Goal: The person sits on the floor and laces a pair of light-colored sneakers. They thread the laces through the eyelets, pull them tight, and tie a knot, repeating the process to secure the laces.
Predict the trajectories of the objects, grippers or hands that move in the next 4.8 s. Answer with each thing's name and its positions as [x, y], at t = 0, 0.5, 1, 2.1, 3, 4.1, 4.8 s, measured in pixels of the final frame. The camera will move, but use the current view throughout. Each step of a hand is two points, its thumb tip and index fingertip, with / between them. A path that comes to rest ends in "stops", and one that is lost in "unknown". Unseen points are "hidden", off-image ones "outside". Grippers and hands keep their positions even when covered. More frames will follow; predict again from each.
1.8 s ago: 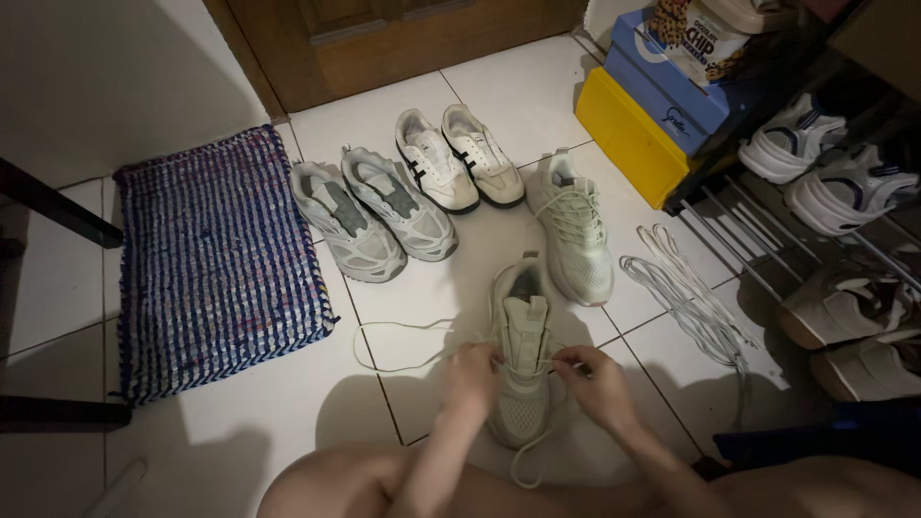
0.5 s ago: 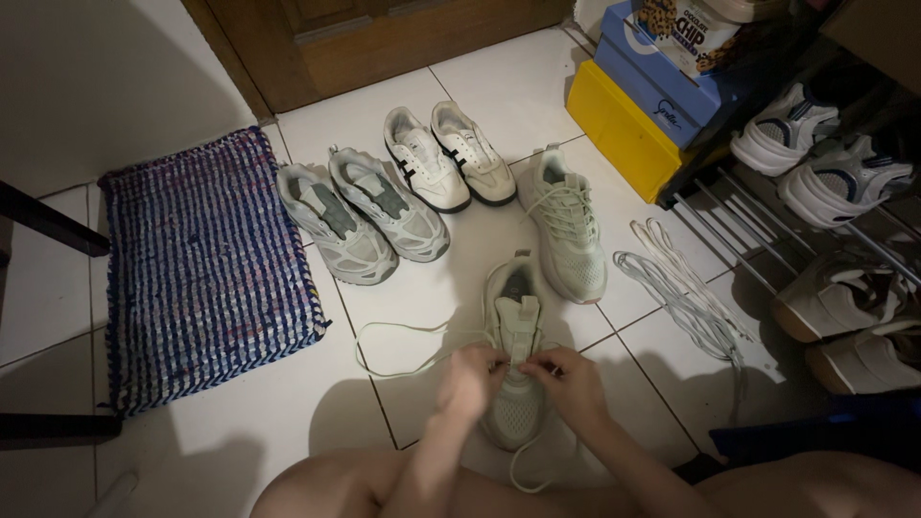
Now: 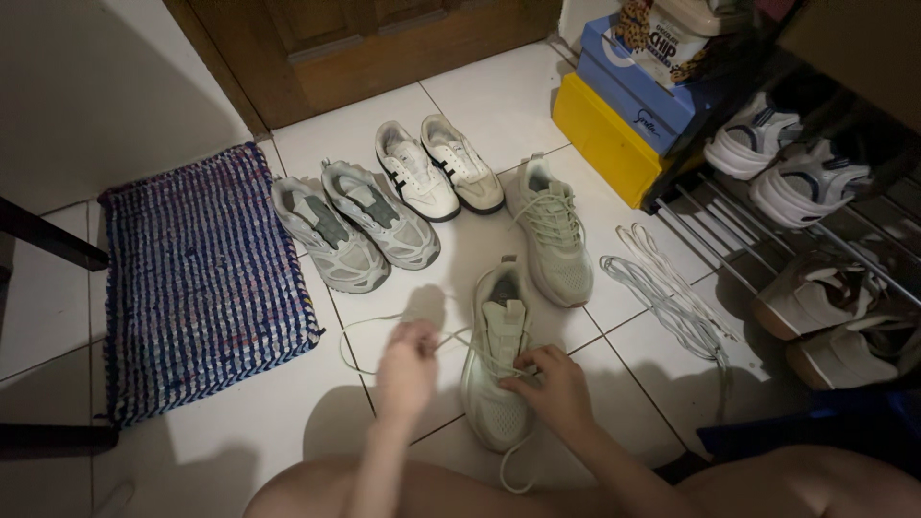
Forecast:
pale green sneaker: [498, 357] [491, 376] [509, 356] [509, 320] stops
pale green shoelace: [475, 353] [449, 341] [410, 298] [506, 332] [506, 331] [509, 309] [524, 336]
left hand: [430, 335]/[432, 332] [426, 360]/[417, 352] [500, 388]/[491, 371] [540, 475]/[563, 449] [488, 321]/[481, 323] [415, 322]/[424, 327] [499, 340]/[502, 352]
right hand: [502, 383]/[520, 364] [474, 290]/[471, 295] outside [596, 369]/[586, 370] [542, 360]/[544, 351] [674, 285]/[666, 298] [574, 344]/[561, 340]

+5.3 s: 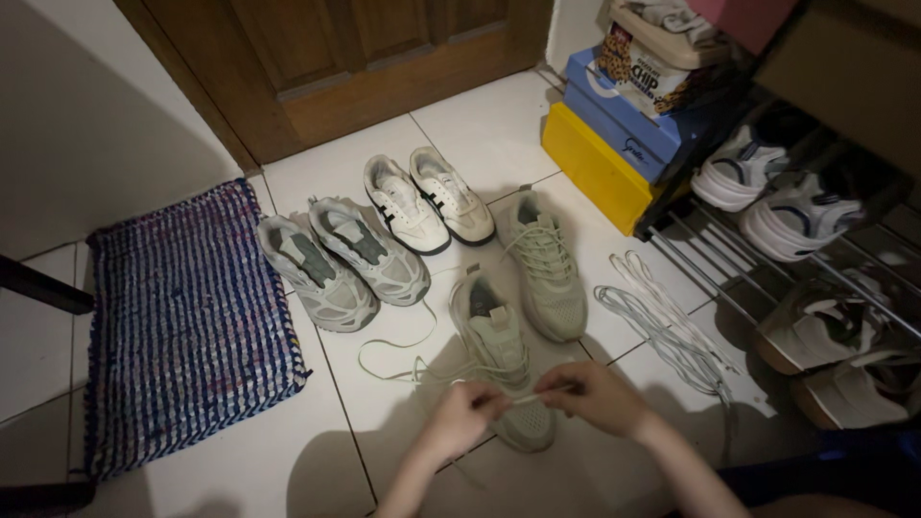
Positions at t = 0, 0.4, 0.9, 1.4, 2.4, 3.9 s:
pale green shoelace: [507, 396] [499, 383] [498, 376] [500, 375] [513, 374] [518, 369]
left hand: [505, 402]/[502, 403] [510, 396]/[513, 398] [488, 382]/[493, 384] [496, 383]/[505, 387] [523, 384]/[506, 376] [529, 420]/[470, 361]
right hand: [545, 401]/[541, 395] [525, 394]/[520, 392] [538, 381]/[534, 372] [535, 379]/[529, 372] [537, 375]/[537, 369] [689, 387]/[692, 367]

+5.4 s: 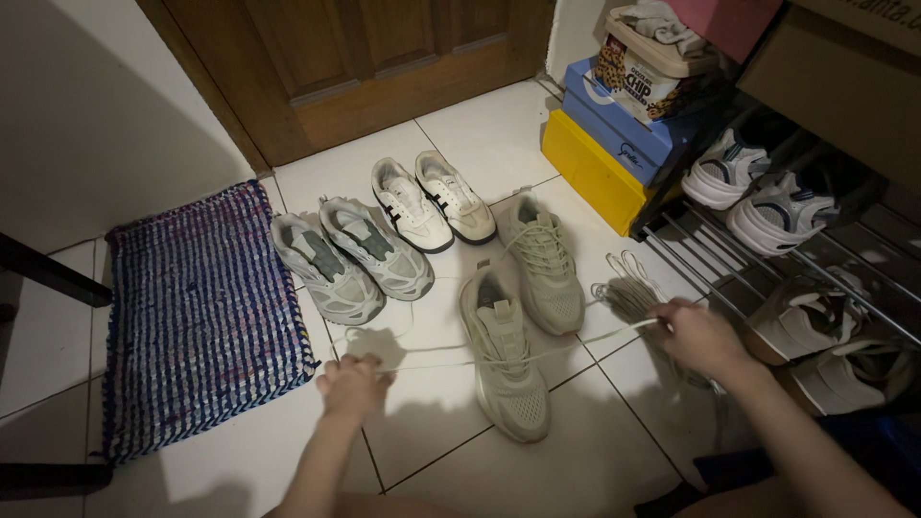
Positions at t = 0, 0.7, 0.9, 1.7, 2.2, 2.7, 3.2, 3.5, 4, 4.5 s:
pale green sneaker: [504, 354] [496, 372] [481, 363] [514, 337] [515, 349] [524, 381] [562, 381] [590, 369] [592, 326] [590, 317]
pale green shoelace: [507, 363] [525, 366] [528, 373] [548, 360] [554, 367] [534, 408] [613, 415] [647, 414] [685, 374] [700, 375]
left hand: [399, 375]/[382, 359] [509, 349]/[481, 315] [473, 353]/[442, 318] [477, 317]/[494, 333] [516, 350]/[527, 361] [556, 402]/[559, 403] [537, 402]/[543, 368] [550, 385]/[542, 364] [610, 391]/[607, 353] [646, 400]/[648, 372]
right hand: [647, 324]/[649, 315] [727, 282]/[713, 286] [707, 324]/[698, 336] [574, 356]/[555, 347] [607, 344]/[579, 327] [589, 402]/[545, 357] [664, 306]/[629, 273] [663, 363]/[654, 342] [710, 369]/[722, 350] [714, 370]/[712, 345]

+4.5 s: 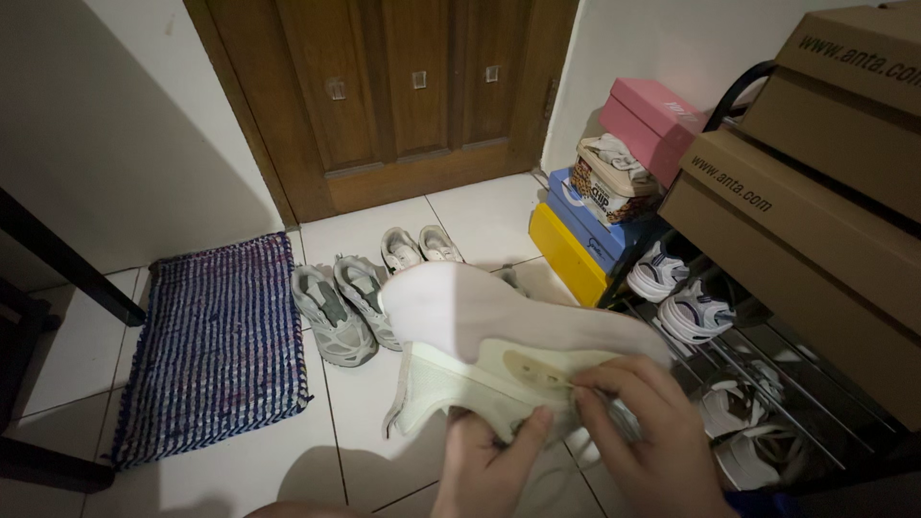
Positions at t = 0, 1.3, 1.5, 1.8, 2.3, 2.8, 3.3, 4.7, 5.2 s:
pale green sneaker: [518, 360] [526, 393] [531, 394] [518, 390] [526, 412] [506, 403] [495, 406] [520, 418] [524, 414]
pale green shoelace: [574, 400] [576, 431] [577, 432] [573, 433] [575, 460] [563, 438] [560, 439] [586, 460] [591, 465]
left hand: [543, 415]/[549, 399] [536, 440]/[527, 404] [537, 443]/[537, 414] [532, 441]/[524, 406] [538, 435]/[540, 422] [528, 436]/[519, 415] [538, 445]/[512, 404] [537, 466]/[518, 417] [548, 474]/[544, 426]
right hand: [583, 398]/[582, 381] [588, 423]/[584, 408] [582, 426]/[577, 411] [582, 417]/[577, 403] [582, 448]/[582, 431] [577, 426]/[569, 417] [568, 422]/[568, 411] [590, 447]/[588, 439] [603, 451]/[591, 430]

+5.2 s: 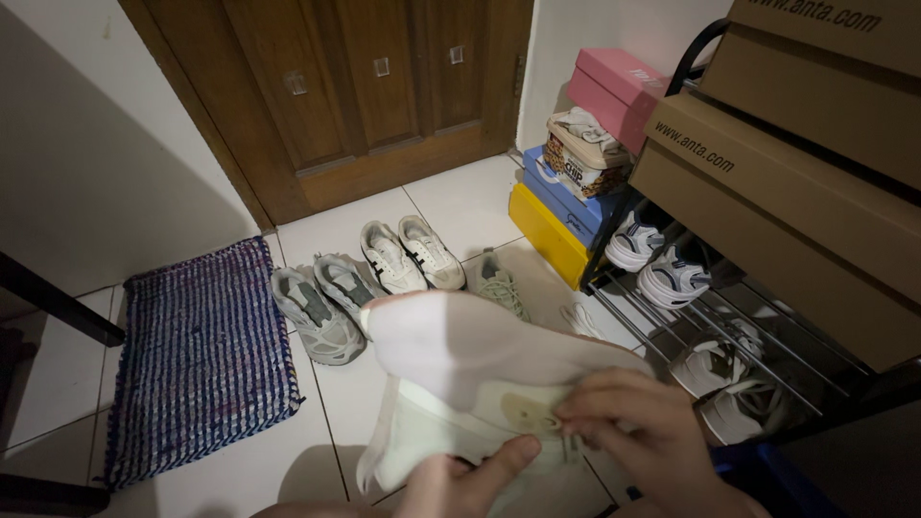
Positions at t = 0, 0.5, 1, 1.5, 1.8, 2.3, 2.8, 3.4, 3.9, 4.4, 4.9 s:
pale green sneaker: [501, 396] [474, 360] [425, 369] [446, 370] [447, 380] [472, 365] [485, 368] [493, 363] [484, 366] [482, 372] [482, 373]
pale green shoelace: [567, 439] [536, 403] [504, 341] [471, 395] [471, 370] [480, 369] [489, 362] [503, 356] [509, 371] [501, 378] [506, 384]
left hand: [527, 452]/[522, 405] [518, 397]/[513, 405] [435, 361]/[429, 363] [446, 353]/[440, 364] [454, 366]/[450, 366] [436, 321]/[445, 322] [438, 317]/[455, 325] [466, 343]/[484, 330] [469, 332]/[493, 329] [486, 348]/[466, 358] [462, 383]/[420, 390]
right hand: [578, 423]/[565, 405] [539, 363]/[539, 361] [826, 125]/[830, 120] [472, 374]/[456, 343] [515, 305]/[507, 296] [539, 386]/[540, 372] [531, 435]/[519, 334] [549, 345]/[544, 311] [514, 424]/[502, 320] [536, 436]/[513, 316] [542, 432]/[511, 323]

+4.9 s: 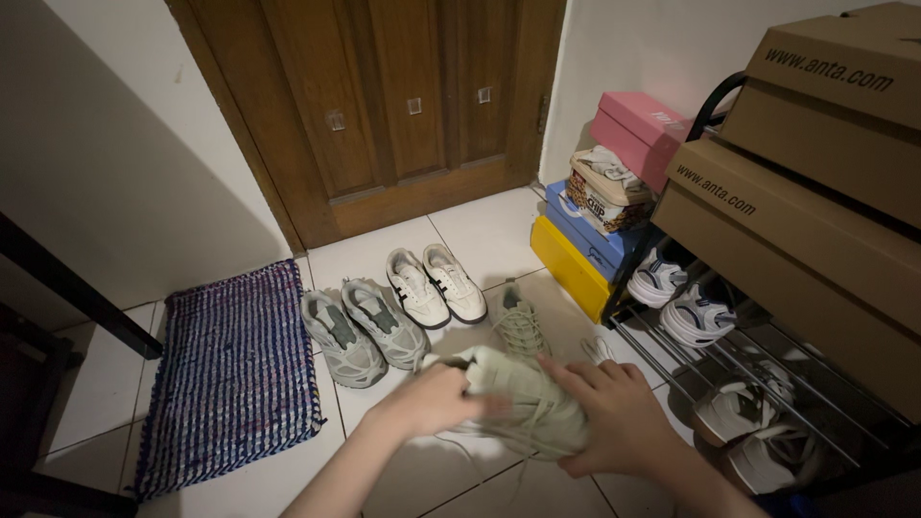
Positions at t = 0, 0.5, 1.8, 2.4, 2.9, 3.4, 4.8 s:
pale green sneaker: [511, 400] [503, 360] [360, 327] [537, 345] [566, 342] [564, 350] [557, 386]
pale green shoelace: [535, 413] [517, 364] [412, 318] [566, 327] [599, 327] [607, 338] [595, 358]
left hand: [491, 409]/[449, 413] [470, 356]/[452, 354] [334, 325]/[328, 328] [507, 318]/[492, 313] [548, 314]/[502, 337] [562, 330]/[512, 353] [559, 352]/[521, 379]
right hand: [571, 464]/[542, 352] [571, 379]/[613, 347] [649, 386]/[625, 353] [627, 333]/[617, 310] [624, 347]/[618, 324] [625, 371]/[620, 346] [593, 384]/[590, 373]

